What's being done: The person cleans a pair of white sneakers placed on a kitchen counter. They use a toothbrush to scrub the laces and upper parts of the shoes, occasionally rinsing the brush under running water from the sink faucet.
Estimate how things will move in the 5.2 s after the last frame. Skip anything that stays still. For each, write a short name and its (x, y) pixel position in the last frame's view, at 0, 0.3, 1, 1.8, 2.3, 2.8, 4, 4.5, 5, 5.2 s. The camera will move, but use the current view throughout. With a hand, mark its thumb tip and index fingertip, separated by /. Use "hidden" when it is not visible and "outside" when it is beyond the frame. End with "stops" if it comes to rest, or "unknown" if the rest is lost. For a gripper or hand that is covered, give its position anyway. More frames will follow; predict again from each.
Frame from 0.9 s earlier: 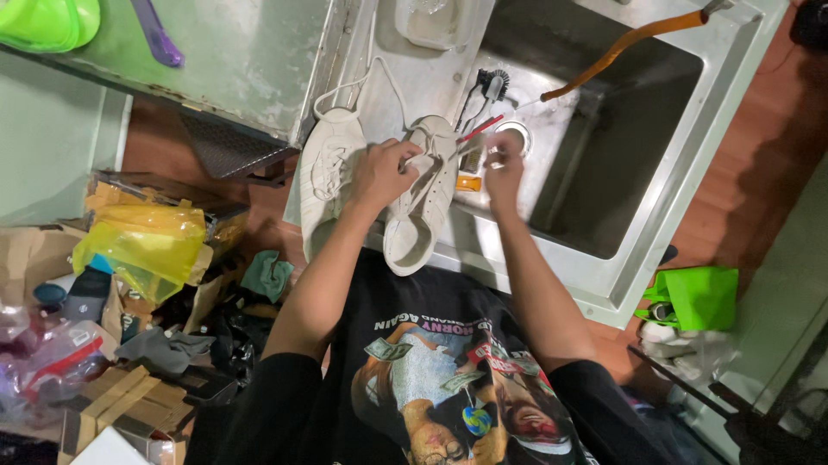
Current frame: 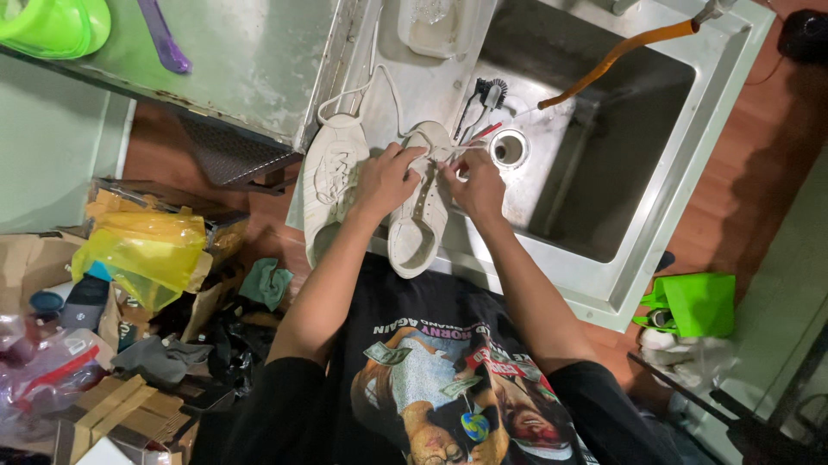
white shoelace: (437, 151) (433, 152) (436, 151) (414, 145) (393, 116) (419, 182) (501, 125) (560, 100) (623, 74) (576, 102)
left hand: (412, 173)/(426, 153) (412, 172)/(421, 153) (413, 175)/(424, 158) (418, 185)/(419, 184) (416, 155)/(408, 155) (418, 192)/(405, 168) (415, 179)/(421, 164) (401, 175)/(414, 158) (417, 150)/(413, 159) (407, 134)/(403, 134)
right hand: (440, 168)/(455, 173) (455, 159)/(458, 161) (502, 132)/(504, 140) (436, 177)/(445, 168) (424, 167)/(431, 154) (425, 166)/(430, 149) (545, 109)/(582, 114) unknown

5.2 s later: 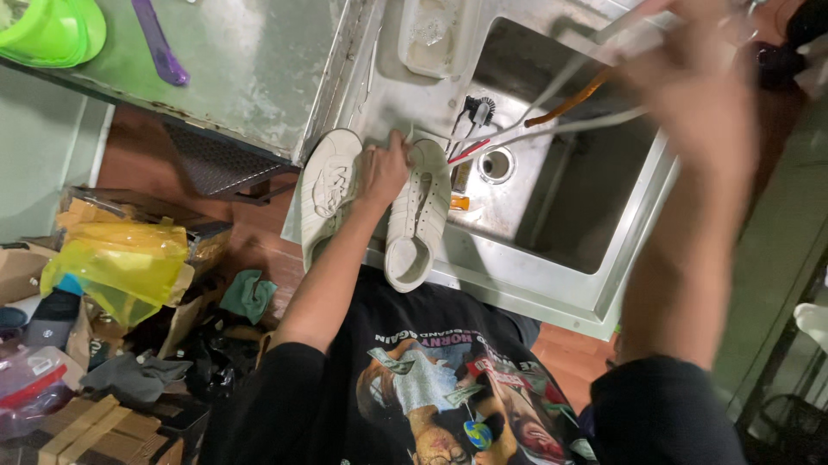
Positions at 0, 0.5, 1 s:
white shoelace: (576, 125) (448, 146) (484, 147)
left hand: (407, 149)/(404, 149) (440, 206)/(429, 154) (506, 211)/(476, 139)
right hand: (574, 133)/(575, 112) (459, 169)/(456, 163) (491, 149)/(497, 142)

